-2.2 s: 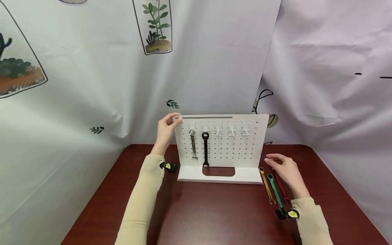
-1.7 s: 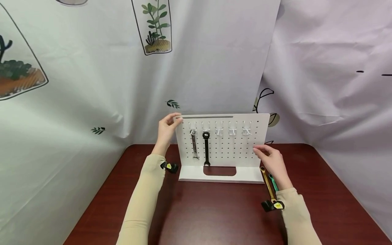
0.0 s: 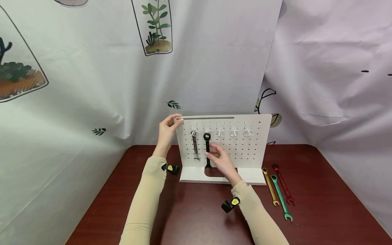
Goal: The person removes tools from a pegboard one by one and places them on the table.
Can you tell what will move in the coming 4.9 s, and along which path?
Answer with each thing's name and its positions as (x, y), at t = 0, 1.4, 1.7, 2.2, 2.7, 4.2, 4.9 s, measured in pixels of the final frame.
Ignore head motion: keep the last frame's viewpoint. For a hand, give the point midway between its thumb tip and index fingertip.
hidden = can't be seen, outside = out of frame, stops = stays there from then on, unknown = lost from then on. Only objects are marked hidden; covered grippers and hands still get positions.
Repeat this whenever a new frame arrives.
black combination wrench: (208, 150) (207, 155) (208, 154) (208, 153) (207, 154) (266, 138) (302, 143)
right hand: (205, 149) (204, 161) (204, 159) (205, 158) (204, 160) (261, 145) (298, 148)

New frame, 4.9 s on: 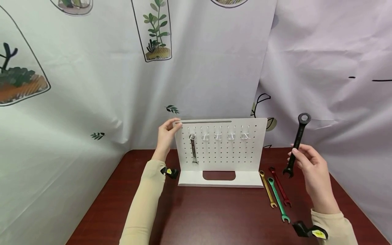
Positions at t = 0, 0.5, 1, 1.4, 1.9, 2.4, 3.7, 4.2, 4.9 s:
black combination wrench: (296, 145) (300, 159) (305, 170) (300, 184) (296, 193) (296, 198) stops
right hand: (292, 150) (299, 159) (303, 171) (299, 185) (296, 191) (296, 197) (296, 202) stops

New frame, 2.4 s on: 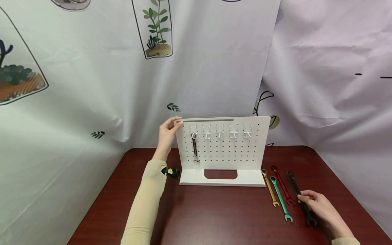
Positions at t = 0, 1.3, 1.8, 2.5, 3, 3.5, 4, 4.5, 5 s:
right hand: (299, 196) (300, 201) (301, 203) (301, 201) (297, 191) (282, 180) (265, 174) (247, 168) (228, 160)

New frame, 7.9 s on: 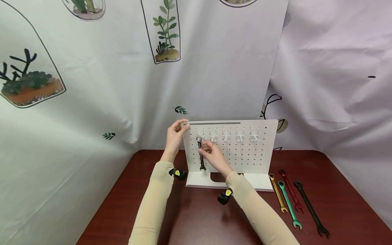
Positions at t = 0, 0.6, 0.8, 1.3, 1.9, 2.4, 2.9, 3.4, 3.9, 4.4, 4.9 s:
silver combination wrench: (201, 154) (200, 156) (199, 156) (198, 156) (209, 148) (225, 143) (248, 137) (272, 135) (292, 138) (307, 145) (316, 155)
right hand: (196, 149) (195, 151) (194, 152) (193, 150) (205, 141) (222, 135) (246, 129) (271, 126) (291, 128) (307, 135) (315, 143)

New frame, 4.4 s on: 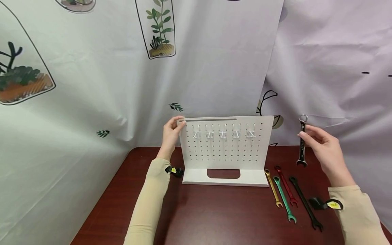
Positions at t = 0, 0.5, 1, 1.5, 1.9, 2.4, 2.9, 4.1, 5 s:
silver combination wrench: (303, 141) (311, 151) (312, 159) (312, 167) (310, 173) (308, 179) (307, 180) (305, 184) (305, 183)
right hand: (302, 131) (310, 139) (310, 148) (307, 157) (306, 164) (305, 168) (303, 169) (301, 175) (302, 176)

